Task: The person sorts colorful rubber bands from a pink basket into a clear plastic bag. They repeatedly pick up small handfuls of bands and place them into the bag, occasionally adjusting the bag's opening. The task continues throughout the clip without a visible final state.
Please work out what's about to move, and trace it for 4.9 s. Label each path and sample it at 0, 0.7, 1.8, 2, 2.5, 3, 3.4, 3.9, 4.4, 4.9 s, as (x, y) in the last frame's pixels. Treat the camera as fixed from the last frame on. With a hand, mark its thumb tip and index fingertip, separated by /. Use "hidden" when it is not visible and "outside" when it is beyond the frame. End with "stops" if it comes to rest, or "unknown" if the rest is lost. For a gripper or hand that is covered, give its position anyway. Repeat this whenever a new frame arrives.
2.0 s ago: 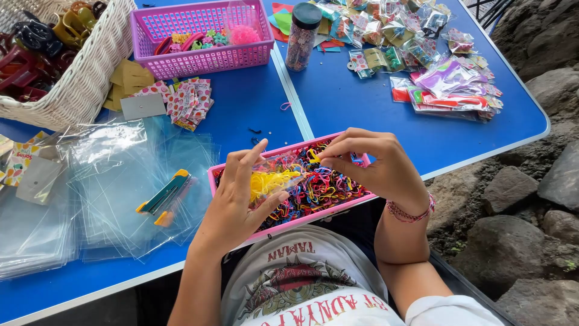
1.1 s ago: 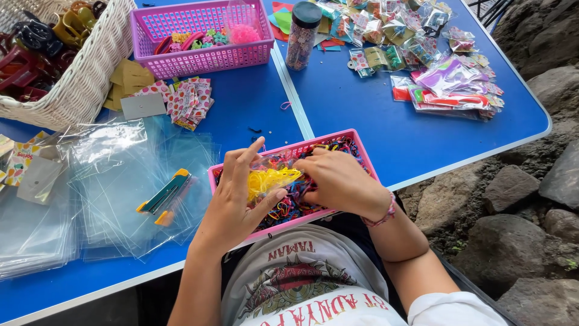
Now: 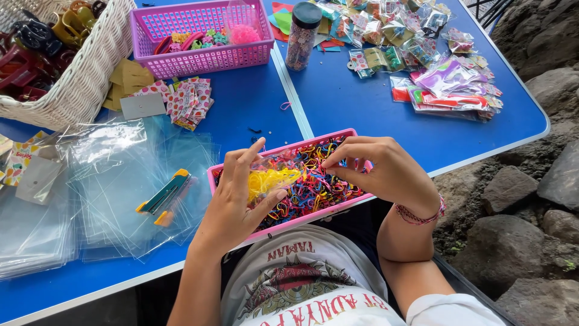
right hand: (331, 171)/(325, 169) (313, 168)/(312, 164) (329, 149)/(324, 147) (318, 153)/(316, 147) (323, 149)/(319, 144) (319, 158)/(310, 157) (317, 154)/(320, 156) (328, 164)/(327, 158) (325, 160)/(320, 154) (321, 158)/(318, 157)

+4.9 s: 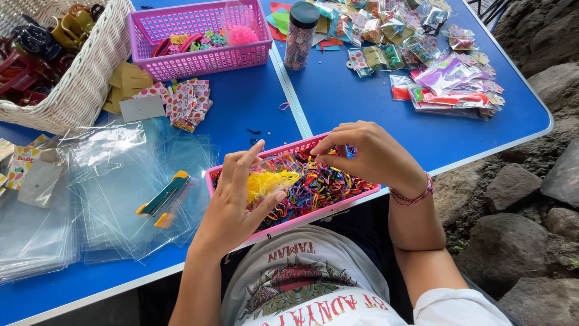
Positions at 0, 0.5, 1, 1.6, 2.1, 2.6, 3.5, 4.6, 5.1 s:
left hand: (282, 198)/(264, 147) (283, 198)/(265, 147) (285, 199)/(266, 148) (267, 190)/(249, 142) (271, 194)/(252, 143) (271, 195)/(254, 144) (272, 195)/(257, 145) (278, 197)/(263, 148) (274, 194)/(260, 148)
right hand: (319, 158)/(315, 158) (323, 154)/(315, 151) (300, 167)/(298, 160) (314, 161)/(314, 158) (329, 174)/(320, 169) (330, 160)/(321, 161) (332, 166)/(326, 164) (279, 166)/(285, 162) (317, 160)/(305, 165)

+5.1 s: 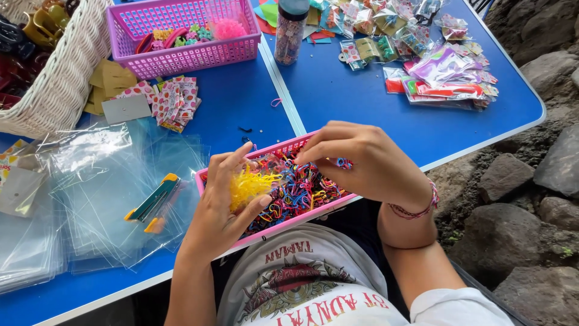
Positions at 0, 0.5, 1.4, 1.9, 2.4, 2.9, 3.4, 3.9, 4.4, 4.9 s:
right hand: (310, 161)/(297, 167) (314, 196)/(310, 185) (306, 183)/(289, 166) (302, 187)/(289, 179) (315, 185)/(314, 185) (306, 199)/(296, 196) (312, 188)/(312, 184) (313, 187)/(311, 175) (316, 178)/(312, 172) (309, 172)/(302, 171)

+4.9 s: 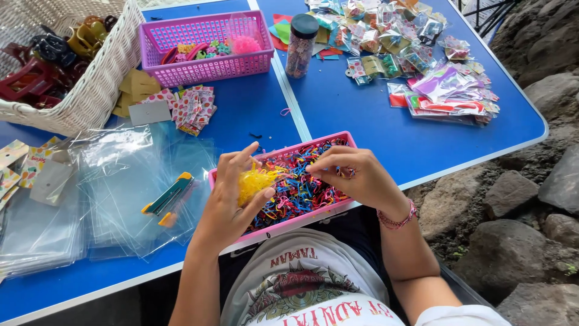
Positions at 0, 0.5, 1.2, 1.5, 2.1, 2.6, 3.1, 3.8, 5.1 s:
right hand: (313, 173)/(307, 172) (289, 169)/(283, 164) (283, 161)/(279, 155) (280, 169)/(277, 163) (287, 157)/(283, 152) (280, 172)/(275, 163) (291, 194)/(285, 168) (303, 190)/(289, 165) (300, 200)/(298, 187)

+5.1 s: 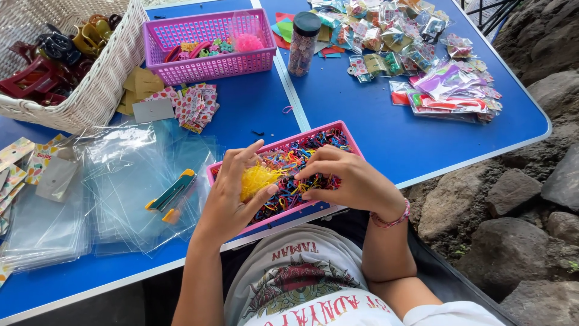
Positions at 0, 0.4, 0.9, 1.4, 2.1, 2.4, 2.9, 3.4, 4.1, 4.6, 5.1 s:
right hand: (303, 195)/(301, 182) (309, 175)/(305, 172) (315, 166)/(311, 163) (315, 171)/(310, 166) (308, 180)/(303, 179) (310, 182)/(305, 182) (309, 182)/(304, 180) (307, 161)/(305, 154) (284, 164)/(278, 159) (314, 148)/(307, 143) (318, 155)/(312, 156)

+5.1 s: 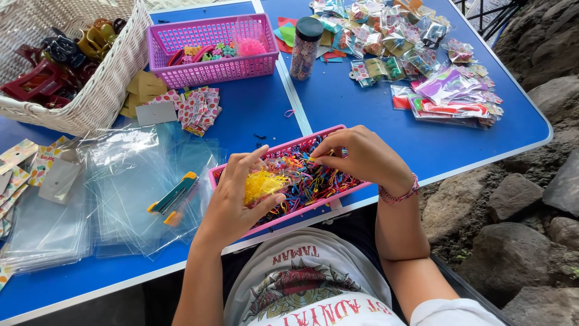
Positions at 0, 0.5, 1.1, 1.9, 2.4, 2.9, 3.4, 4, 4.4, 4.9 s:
small bunch of yellow rubber bands: (312, 160) (313, 160) (298, 164) (276, 176) (277, 179) (294, 163) (296, 165) (275, 179) (284, 174) (295, 163)
left hand: (282, 201)/(268, 150) (280, 200)/(266, 150) (280, 201)/(268, 152) (277, 195)/(273, 176) (277, 197)/(271, 181) (277, 199)/(273, 180) (279, 198)/(271, 168) stops
right hand: (319, 159)/(314, 159) (323, 160)/(315, 156) (310, 167)/(303, 162) (285, 179)/(279, 174) (287, 182)/(282, 180) (308, 168)/(302, 165) (305, 171)/(302, 167) (280, 182)/(276, 181) (292, 178)/(286, 175) (306, 168)/(302, 164)

